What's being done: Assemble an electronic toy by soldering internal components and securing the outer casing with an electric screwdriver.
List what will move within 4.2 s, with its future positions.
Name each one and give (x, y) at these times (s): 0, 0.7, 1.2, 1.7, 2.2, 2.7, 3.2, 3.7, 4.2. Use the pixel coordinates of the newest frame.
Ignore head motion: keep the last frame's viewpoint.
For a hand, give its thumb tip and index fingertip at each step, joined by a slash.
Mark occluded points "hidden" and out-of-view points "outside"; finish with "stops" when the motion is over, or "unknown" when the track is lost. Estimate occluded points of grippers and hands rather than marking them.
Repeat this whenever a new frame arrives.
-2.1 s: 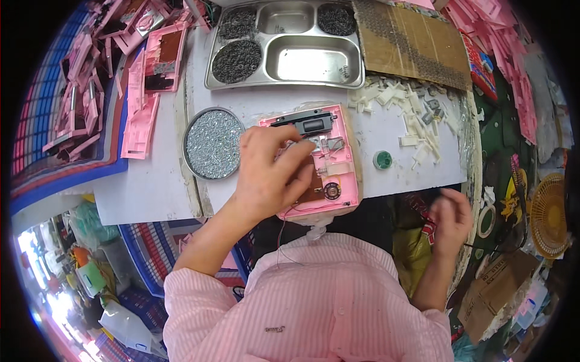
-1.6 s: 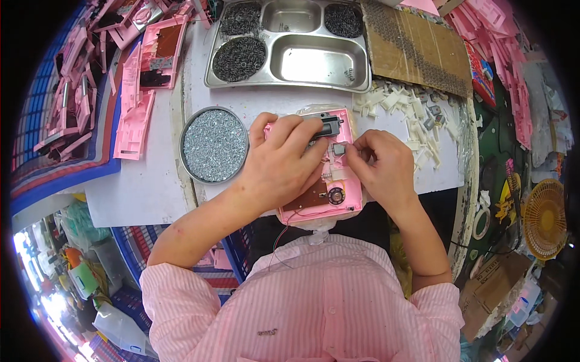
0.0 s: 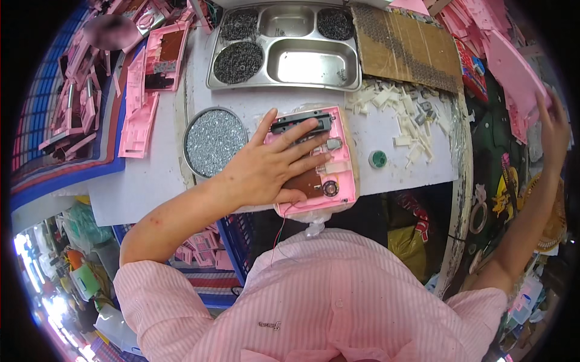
pink plastic back cover: (517, 74) (293, 98) (318, 152) (304, 162) stops
gray electric screwdriver: outside outside outside outside outside (240, 44) (436, 155) (444, 155) (440, 230)
left hand: (304, 204)/(327, 157) (278, 132)/(251, 84) (298, 168)/(275, 123) (287, 185)/(265, 154) (230, 150)/(223, 144) (247, 144)/(244, 149) (304, 182)/(303, 177) (227, 144)/(218, 142) (323, 201)/(312, 197)
right hand: (542, 110)/(548, 102) (361, 142)/(390, 80) (352, 187)/(360, 154) (345, 189)/(340, 158) (434, 18)/(434, 4) (199, 11)/outside (310, 193)/(310, 123) (361, 172)/(362, 126) (364, 232)/(380, 206)

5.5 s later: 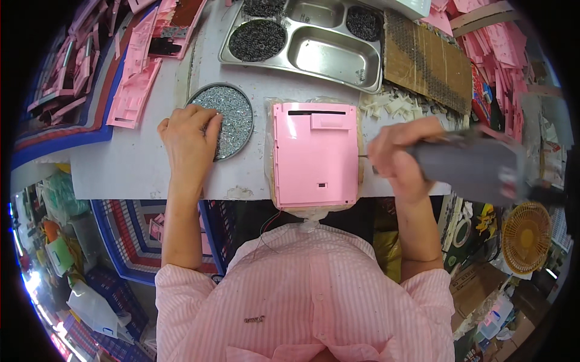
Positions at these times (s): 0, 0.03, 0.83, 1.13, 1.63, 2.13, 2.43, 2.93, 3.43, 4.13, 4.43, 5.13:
gray electric screwdriver: (458, 167) (469, 169) (486, 206) (490, 185) (444, 93) (470, 99) (490, 113) (491, 126) (446, 91) (395, 89) (352, 44) (275, 67)
left hand: (219, 119)/(213, 118) (215, 117)/(210, 117) (333, 180)/(331, 175) (317, 165)/(320, 158) (326, 164)/(320, 159) (326, 155)/(321, 152) (351, 138)/(342, 139) (345, 147)/(341, 147) (323, 157)/(310, 158) (307, 154)/(303, 146) (233, 133)/(227, 124) (281, 156)/(273, 148)
right hand: (394, 155)/(402, 138) (403, 155)/(408, 135) (447, 222)/(443, 168) (457, 192)/(449, 144) (375, 81)/(386, 75) (412, 89)/(409, 55) (465, 115)/(446, 58) (465, 152)/(447, 94) (383, 81)/(392, 74) (361, 137)/(359, 91) (285, 64)/(291, 50) (289, 110)/(284, 74)

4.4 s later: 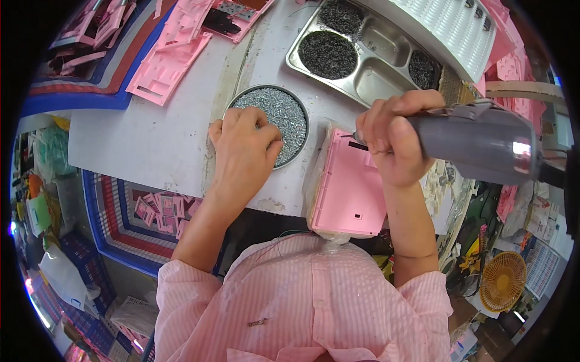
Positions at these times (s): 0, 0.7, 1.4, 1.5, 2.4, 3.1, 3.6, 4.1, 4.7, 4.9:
pink toy housing with circuit board: (352, 185) (352, 185) (352, 185) (352, 185) (352, 185) (363, 175) (143, 208) hidden hidden hidden
pink plastic back cover: (353, 184) (353, 184) (353, 184) (353, 184) (353, 184) (368, 173) (143, 206) hidden hidden hidden
gray electric screwdriver: (464, 140) (477, 196) (435, 188) (427, 187) (444, 285) (365, 312) (506, 274) (508, 239) (555, 111) (555, 111)
pink toy housing with circuit board: (236, 15) (236, 15) (236, 15) (236, 15) (236, 15) (236, 15) (236, 15) (236, 15) (416, 160) (363, 204)
left hand: (278, 143)/(275, 131) (329, 182)/(327, 174) (279, 135)/(272, 133) (279, 131)/(271, 131) (329, 203)/(326, 199) (363, 169)/(375, 145) (152, 227)/(148, 218) (238, 82)/(229, 77) (300, 137)/(308, 115) (309, 196)/(327, 194)
right hand: (398, 119)/(400, 103) (442, 203)/(429, 155) (346, 172)/(366, 158) (341, 173)/(363, 160) (390, 274)/(404, 226) (320, 264)/(336, 250) (491, 284)/(496, 243) (472, 240)/(468, 181) (410, 153)/(350, 153) (395, 175)/(366, 161)

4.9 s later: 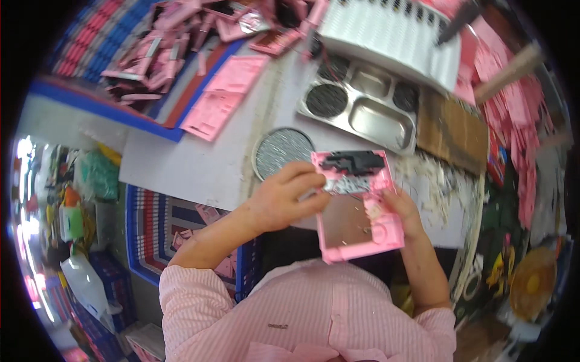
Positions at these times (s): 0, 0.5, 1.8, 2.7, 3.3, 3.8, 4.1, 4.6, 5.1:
left hand: (314, 202)/(325, 195) (324, 237)/(324, 229) (323, 240)/(325, 233) (321, 237)/(323, 228) (338, 242)/(345, 234) (343, 257)/(353, 252) (314, 228)/(309, 228) (308, 257)/(313, 248) (320, 242)/(331, 232)
right hand: (386, 183)/(363, 178) (380, 198)/(393, 174) (376, 244)/(377, 237) (372, 251)/(366, 240) (399, 218)/(398, 205) (354, 259)/(356, 234) (341, 252)/(339, 232) (324, 243)/(322, 231) (436, 166)/(437, 159)

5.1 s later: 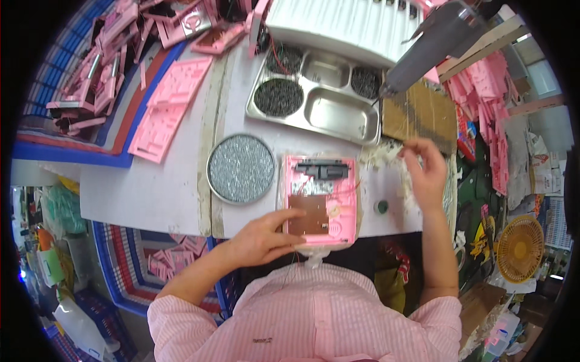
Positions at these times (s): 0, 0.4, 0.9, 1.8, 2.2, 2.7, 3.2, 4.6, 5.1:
left hand: (294, 250)/(303, 239) (301, 252)/(312, 242) (296, 251)/(303, 241) (297, 248)/(307, 238) (296, 248)/(306, 238) (293, 252)/(305, 238) (322, 118)/(324, 113) (337, 122)/(341, 119) (289, 104)/(282, 91)
right hand: (406, 154)/(406, 146) outside (448, 16)/(448, 12) (341, 229)/(349, 224) (340, 229)/(348, 225) (370, 225)/(368, 213) (408, 169)/(413, 165) (347, 129)/(344, 111) (361, 136)/(359, 132)

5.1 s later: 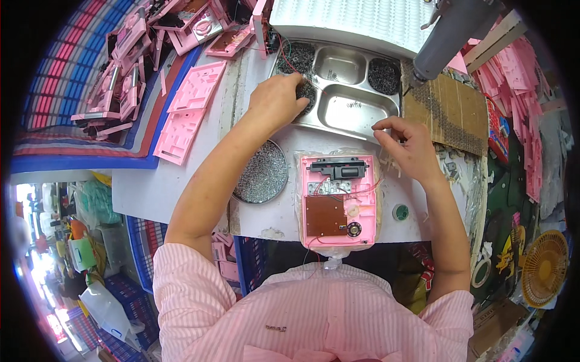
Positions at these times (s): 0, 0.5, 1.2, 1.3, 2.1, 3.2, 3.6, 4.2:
white plastic latch: hidden hidden hidden hidden hidden (433, 200) (429, 196) (378, 210)
left hand: (305, 103)/(297, 89) (339, 105)/(348, 94) (292, 136)/(293, 129) (293, 139)/(297, 130) (309, 106)/(308, 92) (363, 120)/(356, 115) (344, 116)/(344, 109) (338, 196)/(337, 196)
right hand: (379, 135)/(378, 130) (395, 130)/(393, 125) (383, 144)/(391, 140) (384, 143)/(392, 139) (373, 141)/(382, 135) (430, 180)/(429, 181) (423, 191)/(427, 183) (381, 220)/(386, 199)

